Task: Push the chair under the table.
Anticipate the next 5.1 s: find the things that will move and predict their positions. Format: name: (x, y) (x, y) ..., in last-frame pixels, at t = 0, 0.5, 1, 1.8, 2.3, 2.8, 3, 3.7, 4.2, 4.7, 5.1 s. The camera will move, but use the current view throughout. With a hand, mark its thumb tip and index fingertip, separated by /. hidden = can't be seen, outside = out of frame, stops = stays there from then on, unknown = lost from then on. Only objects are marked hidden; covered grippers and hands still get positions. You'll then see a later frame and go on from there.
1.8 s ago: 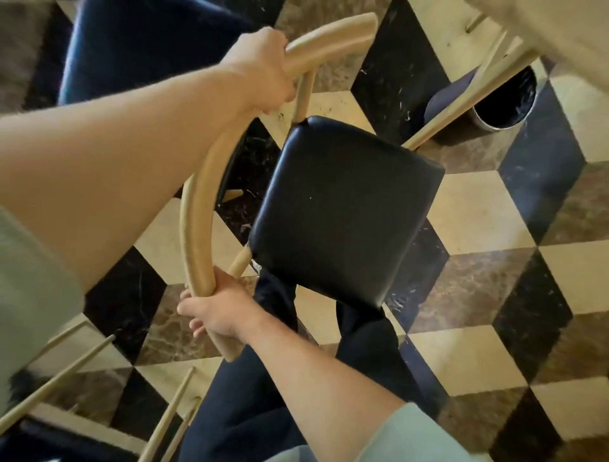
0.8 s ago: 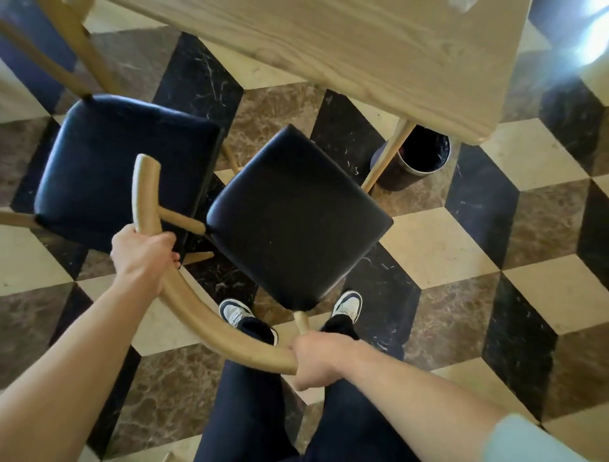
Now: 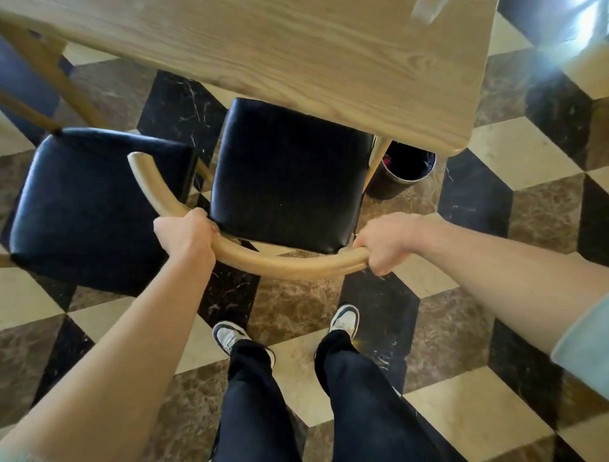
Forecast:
wooden chair with black seat: (285, 191) (294, 169) (298, 161) (296, 152) (296, 152) (296, 152) (296, 152) (296, 152) (296, 152) (296, 152) hidden
wooden chair with black seat: (90, 205) (90, 205) (90, 205) (90, 205) (43, 193) (13, 170) outside outside outside outside outside
left hand: (202, 211)/(180, 214) (218, 162)/(197, 166) (209, 163)/(210, 181) outside outside outside outside outside outside outside outside
right hand: (380, 268)/(367, 265) (381, 217)/(376, 220) (334, 226)/(327, 200) outside outside outside outside (42, 147)/(36, 148) (47, 120)/(45, 103) outside outside

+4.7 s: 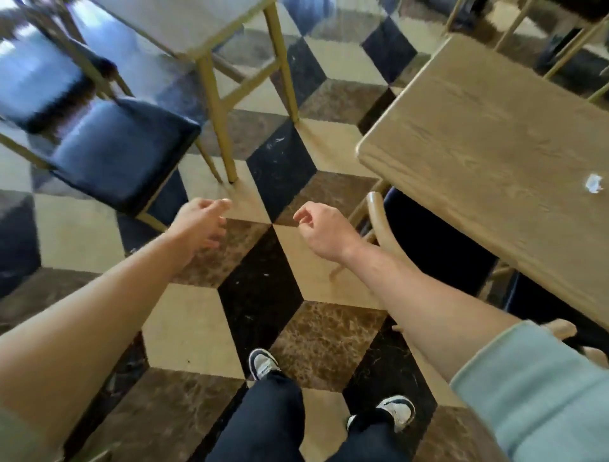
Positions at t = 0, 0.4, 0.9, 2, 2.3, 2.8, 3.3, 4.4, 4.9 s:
wooden chair with black seat: (119, 152) (119, 152) (119, 152) (108, 147) (118, 131) (115, 121) (127, 103) (159, 96) (159, 96)
left hand: (228, 202)/(226, 210) outside outside outside outside outside outside outside outside
right hand: (300, 223)/(296, 220) (94, 143)/(99, 149) outside outside outside outside (47, 79)/(45, 74) outside outside

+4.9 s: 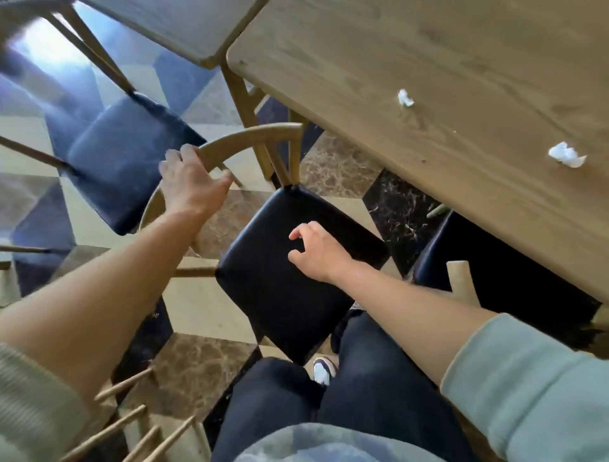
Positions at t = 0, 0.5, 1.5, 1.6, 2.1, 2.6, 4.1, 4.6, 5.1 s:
wooden chair with black seat: (281, 257) (280, 256) (322, 196) (331, 195) (340, 195) (350, 173) stops
wooden chair with black seat: (124, 157) (124, 157) (124, 157) (124, 157) (124, 157) (124, 157) (109, 128) (131, 85) (169, 96)
left hand: (230, 170)/(200, 155) (230, 147)/(232, 144) (235, 160)/(233, 163) (251, 164)/(246, 168) (258, 153)/(256, 179) (47, 158)/(61, 174) outside outside (48, 45)/(57, 65)
right hand: (291, 251)/(292, 238) (117, 257)/(159, 244) (329, 266)/(319, 261) (358, 258)/(350, 253) (319, 241)/(318, 205) (115, 147)/(119, 149) outside (22, 97)/(29, 93) (107, 86)/(110, 88)

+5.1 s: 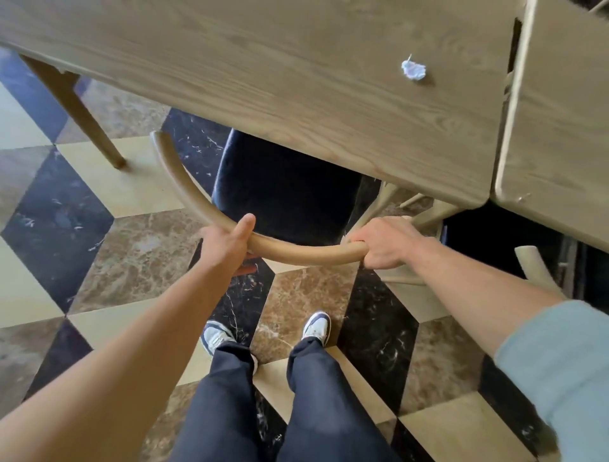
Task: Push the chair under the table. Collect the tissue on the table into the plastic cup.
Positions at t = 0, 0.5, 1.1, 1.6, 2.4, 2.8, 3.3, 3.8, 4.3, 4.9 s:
wooden chair with black seat: (285, 200) (313, 206) (220, 307) stops
left hand: (252, 215)/(239, 230) (295, 232)/(270, 246) (120, 181)/(133, 215) outside outside outside outside outside outside outside
right hand: (371, 259)/(363, 255) (412, 271)/(410, 267) (183, 181)/(190, 186) outside outside outside outside outside outside outside

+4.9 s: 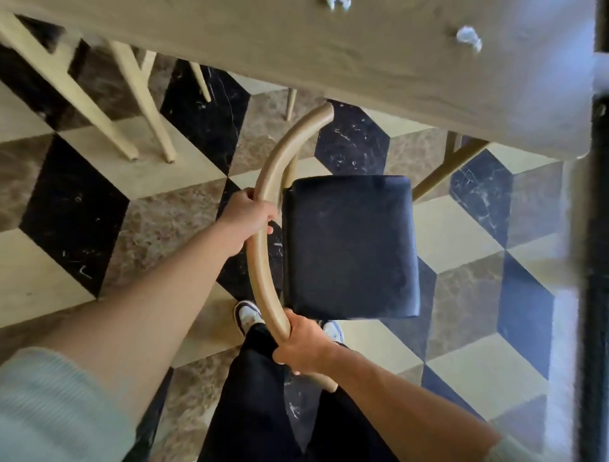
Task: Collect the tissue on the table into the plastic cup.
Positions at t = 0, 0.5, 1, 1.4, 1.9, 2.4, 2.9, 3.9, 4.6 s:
wooden chair with black seat: (338, 248) (317, 183) (366, 178) (385, 184) (374, 213) (374, 213) (374, 213) (374, 213) hidden
crumpled white tissue: (338, 4) (338, 4) (338, 4) (338, 4) (338, 4) (338, 4) outside hidden hidden
left hand: (276, 214)/(270, 204) (275, 197)/(247, 194) (394, 180)/(357, 193) (426, 185)/(380, 210) (350, 70)/(341, 79) outside outside outside outside
right hand: (277, 356)/(273, 326) (373, 272)/(365, 265) (499, 213)/(491, 214) (522, 222)/(511, 221) (482, 60)/(480, 52) outside outside outside outside

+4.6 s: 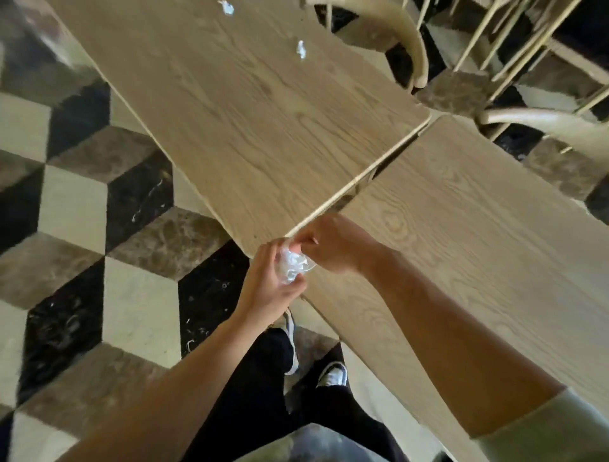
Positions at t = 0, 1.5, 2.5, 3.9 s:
clear plastic cup: (294, 261) (171, 14) outside outside
crumpled white tissue: (301, 50) (238, 20) hidden hidden
left hand: (302, 277)/(293, 246) (165, 13)/outside outside outside
right hand: (306, 241)/(289, 247) (235, 16)/(236, 19) outside outside

